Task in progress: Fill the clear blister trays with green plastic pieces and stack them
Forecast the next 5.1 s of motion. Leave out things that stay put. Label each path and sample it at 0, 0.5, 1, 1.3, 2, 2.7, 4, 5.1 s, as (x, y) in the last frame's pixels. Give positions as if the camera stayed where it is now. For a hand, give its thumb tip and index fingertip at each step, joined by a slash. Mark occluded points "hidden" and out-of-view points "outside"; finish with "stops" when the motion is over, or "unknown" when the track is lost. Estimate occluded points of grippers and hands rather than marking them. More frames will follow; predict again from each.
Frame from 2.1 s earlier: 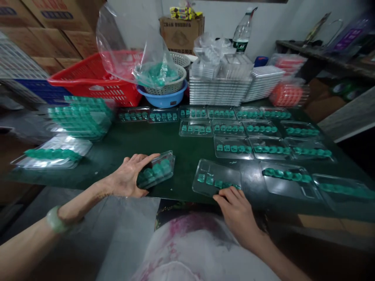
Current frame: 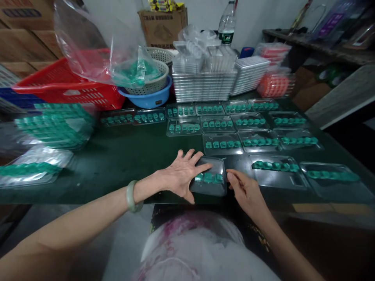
clear blister tray with green pieces: (208, 180) (200, 186) (168, 185) (169, 187) (48, 183) (42, 175) hidden hidden
clear blister tray with green pieces: (207, 176) (199, 183) (163, 184) (162, 186) (10, 186) (14, 175) (9, 163) (9, 163)
clear blister tray with green pieces: (119, 119) (119, 119) (119, 119) (119, 119) (119, 119) (119, 119) (131, 160) (129, 176)
clear blister tray with green pieces: (150, 117) (150, 117) (150, 117) (150, 117) (150, 117) (150, 117) (150, 117) (122, 175)
left hand: (195, 204)/(213, 165) (184, 212)/(204, 168) (153, 208)/(169, 168) (154, 216)/(168, 168) outside/(30, 161) outside/(22, 154) (112, 183)/(114, 148) (77, 185)/(70, 160)
right hand: (230, 176)/(226, 172) (215, 181)/(214, 179) (180, 179)/(182, 185) (180, 183)/(180, 183) (41, 177)/(49, 176) (39, 172)/(41, 173) (125, 175)/(122, 177) (127, 191)/(129, 196)

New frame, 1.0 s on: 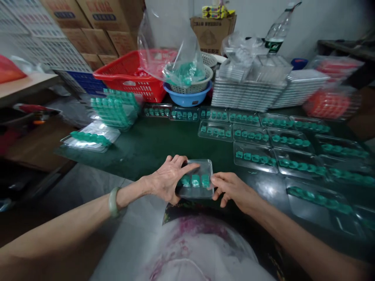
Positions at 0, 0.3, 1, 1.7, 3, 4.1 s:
clear blister tray with green pieces: (194, 181) (194, 183) (93, 150) (88, 141) hidden hidden
clear blister tray with green pieces: (194, 179) (192, 181) (87, 147) (84, 138) (83, 128) (83, 128)
clear blister tray with green pieces: (157, 112) (157, 112) (157, 112) (157, 112) (162, 149) (159, 163)
clear blister tray with green pieces: (185, 115) (185, 115) (185, 115) (185, 115) (185, 115) (156, 160)
left hand: (179, 198)/(200, 165) (179, 205)/(199, 165) (72, 168)/(100, 131) (64, 148)/(91, 124) (147, 165)/(153, 135) (127, 158)/(124, 137)
right hand: (210, 179)/(209, 184) (209, 182)/(207, 182) (106, 145)/(109, 145) (98, 141)/(100, 142) (158, 160)/(155, 161) (159, 175)/(159, 180)

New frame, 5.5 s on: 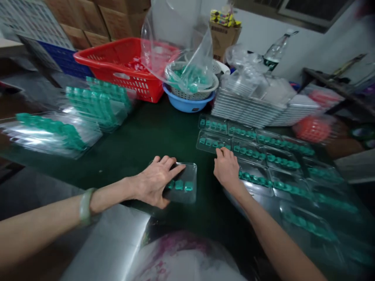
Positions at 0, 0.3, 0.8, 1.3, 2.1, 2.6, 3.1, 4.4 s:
clear blister tray with green pieces: (178, 186) (198, 192) (194, 192) (194, 192) (202, 194) (202, 196) (199, 197) (193, 201)
clear blister tray with green pieces: (178, 183) (198, 190) (194, 191) (194, 191) (202, 192) (202, 195) (200, 195) (193, 199)
clear blister tray with green pieces: (213, 144) (211, 146) (212, 150) (211, 148) (200, 189) (201, 192) (199, 193) (194, 196)
left hand: (169, 200)/(186, 167) (198, 224)/(211, 175) (204, 159)/(217, 135) (203, 158)/(218, 135) (192, 211)/(200, 175) (191, 221)/(201, 174) (185, 224)/(200, 179) (184, 183)/(177, 161)
right hand: (216, 160)/(214, 152) (218, 163)/(212, 159) (231, 142)/(230, 142) (230, 141)/(229, 140) (221, 173)/(217, 175) (224, 187)/(221, 176) (222, 192)/(219, 180) (192, 220)/(203, 185)

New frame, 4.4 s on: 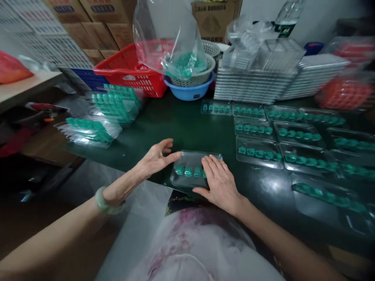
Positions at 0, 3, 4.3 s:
clear blister tray with green pieces: (195, 169) (67, 115) hidden
left hand: (182, 156)/(178, 141) (94, 94)/(90, 88) (258, 164)/(266, 141)
right hand: (195, 188)/(203, 159) (173, 141)/(172, 140) (272, 168)/(266, 166)

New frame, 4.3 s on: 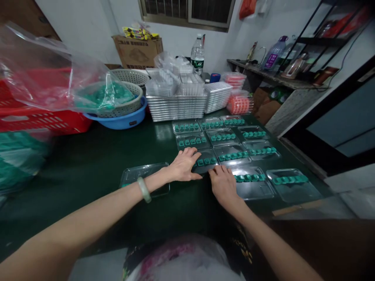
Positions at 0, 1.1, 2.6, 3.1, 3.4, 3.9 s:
clear blister tray with green pieces: (203, 162) (202, 167) (149, 181) (141, 183) stops
clear blister tray with green pieces: (192, 141) (192, 141) (192, 141) (190, 142) (190, 150) (191, 148)
left hand: (201, 177)/(202, 154) (196, 181)/(208, 153) (147, 204)/(155, 170) (169, 159)/(169, 140) (183, 165)/(188, 139) (181, 165)/(191, 138)
right hand: (212, 175)/(209, 175) (214, 190)/(209, 187) (113, 37)/(102, 18) (197, 149)/(196, 151) (190, 158)/(190, 160) (190, 160)/(189, 164)

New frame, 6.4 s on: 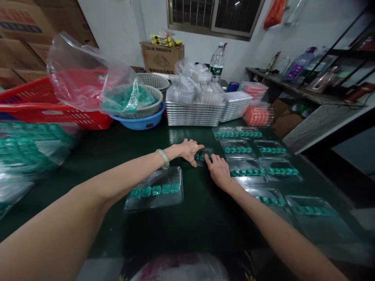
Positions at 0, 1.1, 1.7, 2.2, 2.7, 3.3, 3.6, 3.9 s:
clear blister tray with green pieces: (155, 191) (155, 191) (161, 197) (150, 198) (100, 158) (104, 147) (107, 141) (107, 141)
clear blister tray with green pieces: (155, 190) (155, 190) (161, 195) (150, 197) (99, 157) (104, 146) (107, 140) (107, 140)
clear blister tray with green pieces: (155, 188) (155, 188) (163, 193) (152, 194) (100, 155) (104, 145) (107, 138) (107, 138)
clear blister tray with green pieces: (202, 156) (200, 151) (161, 192) (149, 194) (98, 154) (104, 144) (107, 137) (107, 137)
clear blister tray with green pieces: (270, 204) (270, 204) (270, 204) (270, 204) (270, 204) (270, 204) (270, 204) (223, 196)
left hand: (197, 168)/(205, 149) (188, 164)/(204, 138) (148, 218)/(167, 175) (136, 221)/(157, 179) (82, 170)/(98, 145) unknown
right hand: (212, 163)/(206, 155) (214, 155)/(214, 151) (183, 189)/(184, 178) (171, 190)/(175, 182) (112, 159)/(122, 153) (198, 199)/(192, 181) (254, 228)/(248, 217) (206, 222)/(202, 219)

